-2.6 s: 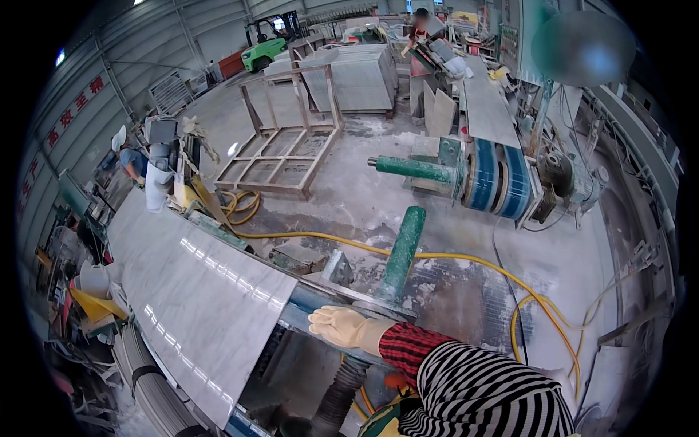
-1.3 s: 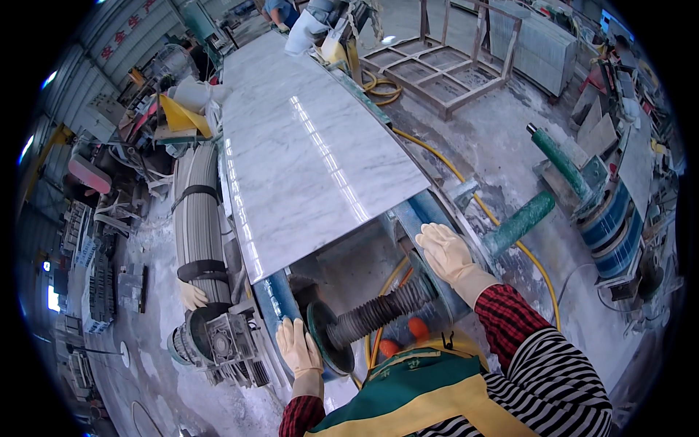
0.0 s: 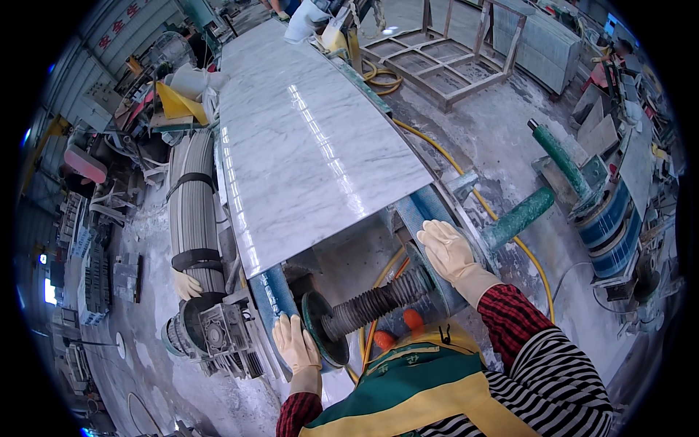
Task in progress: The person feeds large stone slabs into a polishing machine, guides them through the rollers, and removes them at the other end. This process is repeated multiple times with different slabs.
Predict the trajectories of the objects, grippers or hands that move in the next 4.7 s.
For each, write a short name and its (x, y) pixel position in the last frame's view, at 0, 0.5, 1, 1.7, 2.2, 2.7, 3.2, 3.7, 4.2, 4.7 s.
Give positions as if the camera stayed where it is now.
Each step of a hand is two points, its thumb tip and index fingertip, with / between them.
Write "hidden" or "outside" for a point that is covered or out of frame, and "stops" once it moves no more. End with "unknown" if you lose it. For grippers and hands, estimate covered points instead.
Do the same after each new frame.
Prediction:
left hand: (306, 331)/(297, 317) (308, 333)/(298, 320) (310, 335)/(300, 320) (312, 338)/(302, 324) (314, 340)/(303, 326) (316, 340)/(304, 328) (316, 342)/(304, 330) (316, 345)/(305, 332) (315, 341)/(306, 331) (308, 372)/(304, 363)
right hand: (429, 246)/(423, 237) (432, 247)/(425, 238) (436, 248)/(427, 238) (437, 252)/(429, 241) (439, 255)/(430, 243) (439, 255)/(431, 245) (441, 257)/(432, 246) (440, 262)/(433, 250) (374, 284)/(370, 269) (342, 229)/(340, 230)

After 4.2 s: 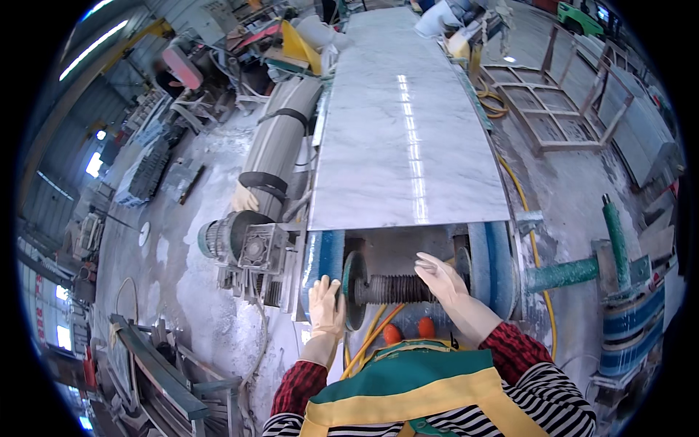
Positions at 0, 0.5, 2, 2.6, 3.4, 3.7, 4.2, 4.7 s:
white polished marble slab: (404, 158) (399, 158) (534, 284) (657, 333) (653, 326) (661, 318) (670, 315) (667, 315)
left hand: (341, 297)/(338, 283) (319, 321)/(319, 312) (405, 241)/(386, 235) (604, 276)/(595, 286) (627, 302)/(617, 306) (624, 300)/(617, 307) (624, 300)/(619, 306) (608, 310)/(602, 321)
right hand: (418, 269)/(420, 256) (410, 212)/(406, 213) (452, 330)/(444, 324) (631, 351)/(626, 349) (627, 363)/(618, 365) (618, 374)/(614, 368) (613, 370)/(601, 372) (601, 368)/(592, 359)

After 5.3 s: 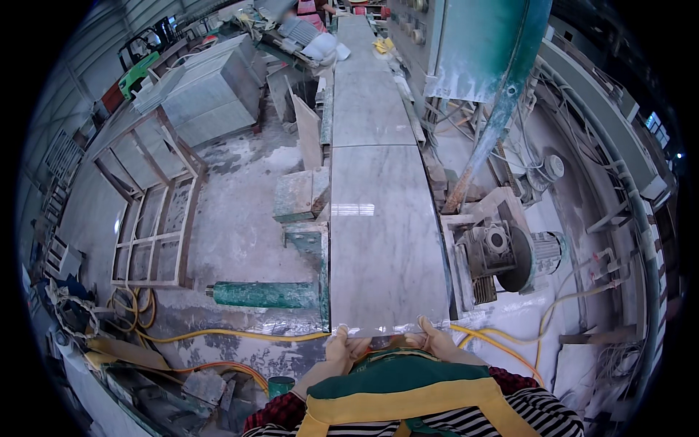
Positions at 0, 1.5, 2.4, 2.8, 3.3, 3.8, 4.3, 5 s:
white polished marble slab: (384, 232) (385, 218) (379, 227) stops
left hand: (341, 324)/(355, 330) (345, 309)/(355, 316) (347, 366)/(353, 361) (373, 415)/(378, 407) outside outside outside outside
right hand: (426, 315)/(406, 332) (424, 297)/(400, 320) (358, 298)/(348, 285) (364, 292)/(351, 280) (431, 272)/(427, 253) outside outside outside

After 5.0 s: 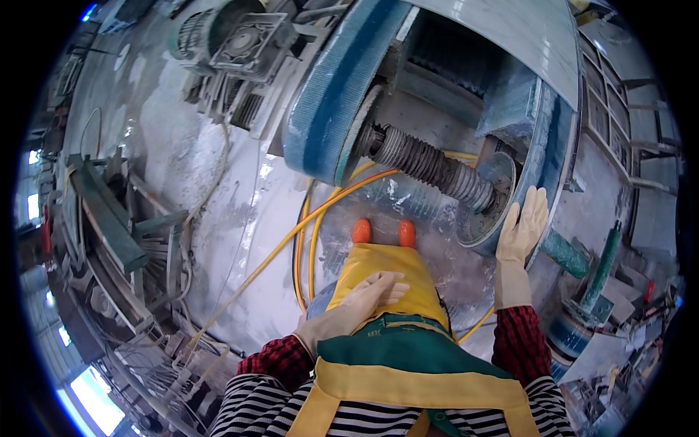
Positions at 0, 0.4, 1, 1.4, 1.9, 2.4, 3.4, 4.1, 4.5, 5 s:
left hand: (390, 273)/(401, 277) (381, 290)/(390, 298) (382, 312)/(390, 319) (385, 312)/(392, 314) (381, 309)/(383, 300) (376, 310)/(376, 290) (363, 307)/(373, 294) (361, 307)/(369, 299) (355, 314)/(369, 304) (355, 324)/(373, 320)
right hand: (518, 204)/(533, 186) (517, 211)/(534, 193) (515, 208)/(531, 193) (504, 222)/(517, 208) (411, 329)/(410, 317) (403, 322)/(403, 308) (399, 320)/(395, 307) (399, 301)/(391, 288) (397, 309)/(393, 295) (397, 301)/(390, 288)

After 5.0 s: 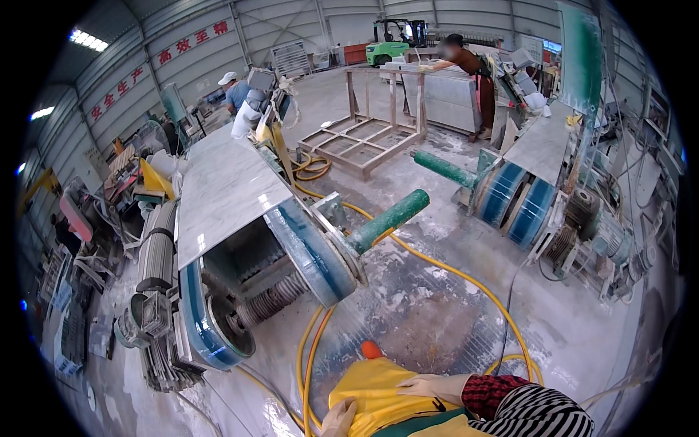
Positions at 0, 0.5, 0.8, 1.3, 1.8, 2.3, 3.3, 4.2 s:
left hand: (353, 420)/(358, 404) (355, 426)/(354, 405) (355, 423)/(356, 403) (352, 419)/(352, 401) (351, 409)/(350, 402) (350, 417)/(353, 401) (356, 404)/(356, 400) (354, 405)/(353, 400)

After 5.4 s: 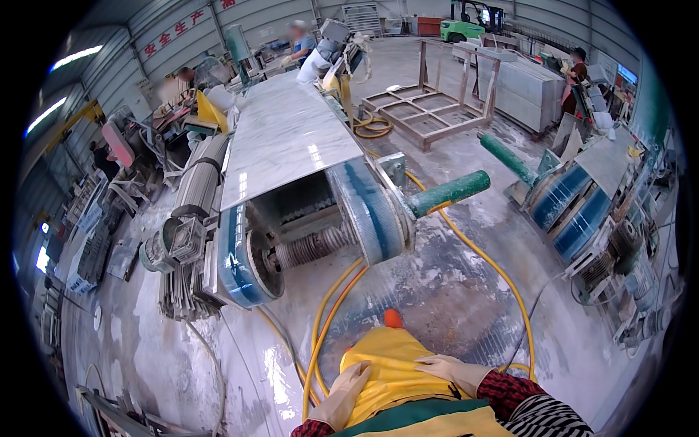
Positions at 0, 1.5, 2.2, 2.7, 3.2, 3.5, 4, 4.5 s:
right hand: (426, 365)/(415, 360) (426, 366)/(415, 362) (425, 365)/(414, 361) (422, 365)/(413, 363) (425, 368)/(415, 361) (423, 364)/(411, 358) (415, 334)/(410, 335) (326, 241)/(320, 251)

